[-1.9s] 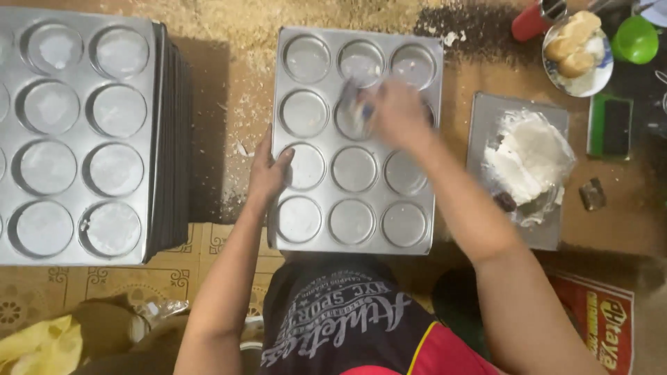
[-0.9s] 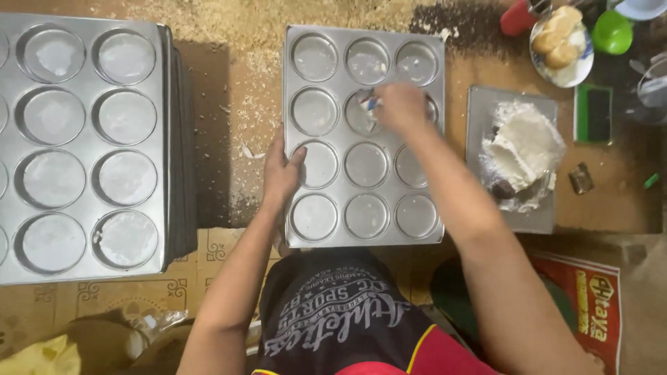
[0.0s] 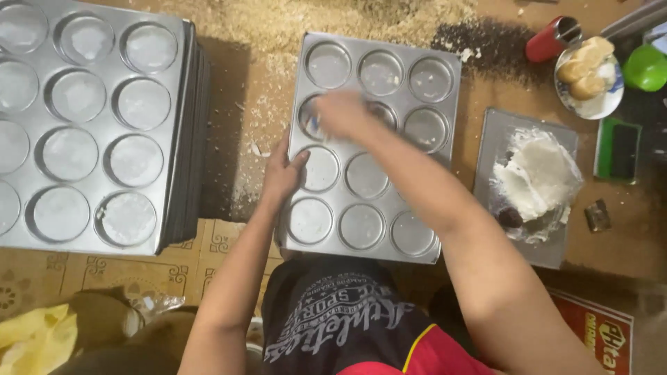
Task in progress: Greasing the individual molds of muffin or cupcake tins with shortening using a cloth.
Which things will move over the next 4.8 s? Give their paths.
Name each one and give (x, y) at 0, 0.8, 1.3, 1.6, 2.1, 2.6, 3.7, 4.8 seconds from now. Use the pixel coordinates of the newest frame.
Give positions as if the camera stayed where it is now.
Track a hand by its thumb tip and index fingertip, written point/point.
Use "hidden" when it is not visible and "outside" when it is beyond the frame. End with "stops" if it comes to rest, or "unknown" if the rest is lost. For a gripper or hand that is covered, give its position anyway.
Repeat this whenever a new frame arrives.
gray, red and blue wiping cloth: (315, 120) (315, 133) (424, 119) (384, 153) (291, 78) (321, 81) (305, 68) (338, 66)
right hand: (325, 122)/(322, 119) (318, 146)/(317, 132) (438, 127)/(438, 116) (396, 160)/(399, 144) (308, 86)/(297, 67) (329, 88)/(326, 80) (319, 74)/(312, 76) (356, 58)/(359, 66)

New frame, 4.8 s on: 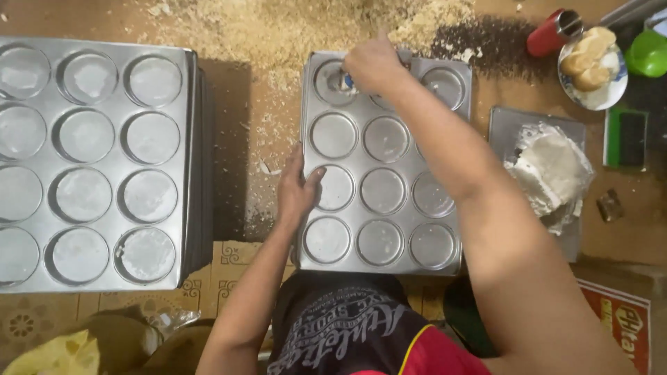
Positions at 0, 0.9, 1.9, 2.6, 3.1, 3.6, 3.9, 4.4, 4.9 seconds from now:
gray, red and blue wiping cloth: (345, 81) (370, 78) (437, 66) (428, 93) (438, 134) (437, 129) (428, 121) (378, 118) (375, 139)
left hand: (323, 169)/(299, 143) (334, 167)/(306, 143) (326, 170)/(300, 144) (338, 168)/(310, 144) (321, 166)/(298, 144) (323, 170)/(302, 144) (326, 169)/(304, 143) (322, 169)/(302, 142) (319, 168)/(299, 142)
right hand: (362, 72)/(367, 80) (382, 86)/(375, 87) (452, 73)/(448, 69) (441, 99)/(439, 101) (442, 139)/(440, 138) (446, 136)/(448, 127) (441, 129)/(439, 126) (387, 127)/(387, 122) (383, 149)/(382, 137)

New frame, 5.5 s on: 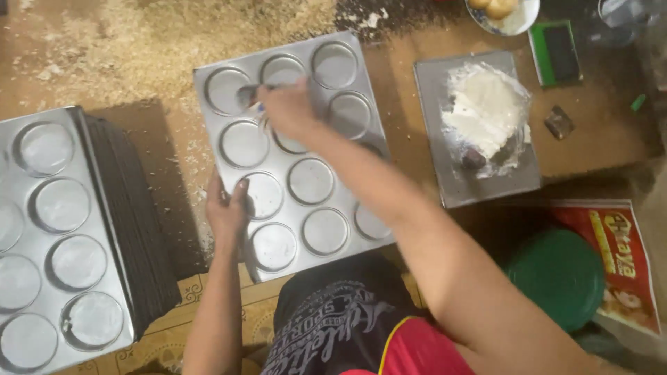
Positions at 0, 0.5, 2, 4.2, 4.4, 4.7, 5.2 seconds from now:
gray, red and blue wiping cloth: (254, 102) (344, 80) (390, 147) (398, 173) stops
small dark greasing cloth wad: (473, 159) (473, 159) (473, 159) (431, 126) (483, 114) (454, 101) (341, 124)
left hand: (243, 184)/(218, 166) (250, 184)/(244, 188) unknown
right hand: (270, 105)/(266, 98) (343, 87)/(340, 86) (397, 159)/(399, 143) (432, 130)/(441, 109) (478, 116)/(477, 110) (446, 104)/(454, 97) (346, 132)/(341, 123)

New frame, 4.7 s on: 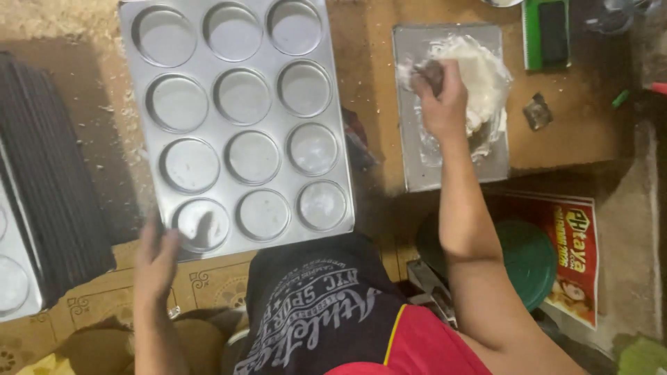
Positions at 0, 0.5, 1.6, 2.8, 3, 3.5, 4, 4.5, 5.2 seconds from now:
silver twelve-cup muffin tin: (247, 127) (247, 127) (247, 127) (247, 127) (247, 127) (247, 127) (247, 127) (247, 127) (153, 147)
small dark greasing cloth wad: (423, 75) (293, 88) (123, 56) (432, 98) (297, 132) (194, 173) (190, 239) (261, 214) (189, 102)
left hand: (176, 229)/(154, 208) (183, 222)/(170, 202) (177, 229)/(160, 199) (194, 225)/(175, 193) (196, 215)/(164, 189) (164, 222)/(158, 195) (154, 214)/(154, 187) (187, 213)/(160, 187) (94, 248)/(75, 229)
right hand: (414, 77)/(425, 70) (300, 97)/(295, 86) (123, 70)/(122, 59) (425, 97)/(432, 93) (291, 137)/(293, 120) (187, 183)/(180, 168) (197, 256)/(180, 242) (266, 226)/(258, 217) (195, 113)/(185, 91)

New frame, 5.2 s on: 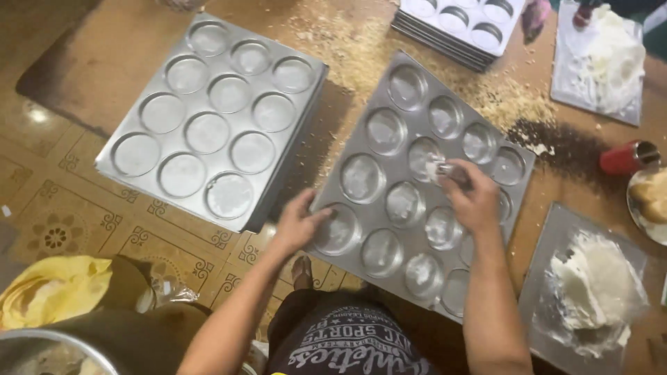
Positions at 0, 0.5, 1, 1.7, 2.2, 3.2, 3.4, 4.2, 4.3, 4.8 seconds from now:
silver twelve-cup muffin tin: (422, 185) (218, 111) (222, 135) stops
gray, red and blue wiping cloth: (495, 277) (495, 277) (495, 277) (494, 254) (466, 255) (372, 216) (383, 217) (366, 219) (373, 222) (388, 268)
small dark greasing cloth wad: (448, 173) (434, 222) (566, 286) (568, 308) stops
left hand: (333, 217)/(329, 198) (106, 141)/(106, 127) (203, 144)/(196, 172) (392, 229)/(375, 191) (374, 228)/(361, 199) (377, 236)/(357, 205) (374, 237)/(355, 203) (380, 192)/(367, 167) (381, 193)/(366, 168) (387, 182)/(367, 161)
right hand: (443, 180)/(450, 166) (430, 227)/(434, 216) (573, 285)/(583, 282) (477, 266)/(484, 261) (458, 262)/(470, 262) (378, 221)/(372, 210) (388, 225)/(391, 223) (366, 234)/(366, 221) (376, 238)/(377, 225) (393, 279)/(397, 276)

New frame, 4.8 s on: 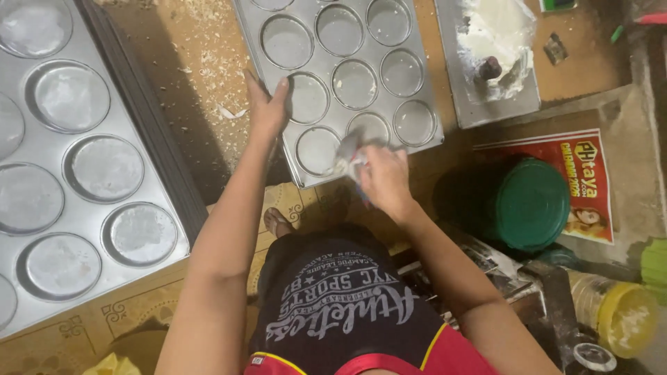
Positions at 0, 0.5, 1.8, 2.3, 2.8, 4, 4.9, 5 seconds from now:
gray, red and blue wiping cloth: (352, 158) (367, 100) (347, 132) (412, 127) (404, 74) (367, 138) (410, 135) (418, 127)
left hand: (287, 79)/(248, 71) (291, 85)/(247, 63) (289, 88)/(258, 78) (285, 89)/(255, 71) (294, 87)/(266, 67) (286, 83)/(256, 62) (291, 86)/(263, 62) (293, 86)/(263, 62)
right hand: (361, 162)/(362, 157) (374, 112)/(374, 108) (372, 136)/(373, 153) (417, 134)/(416, 135) (408, 81)/(415, 78) (380, 144)/(384, 142) (429, 143)/(428, 136) (433, 124)/(441, 121)

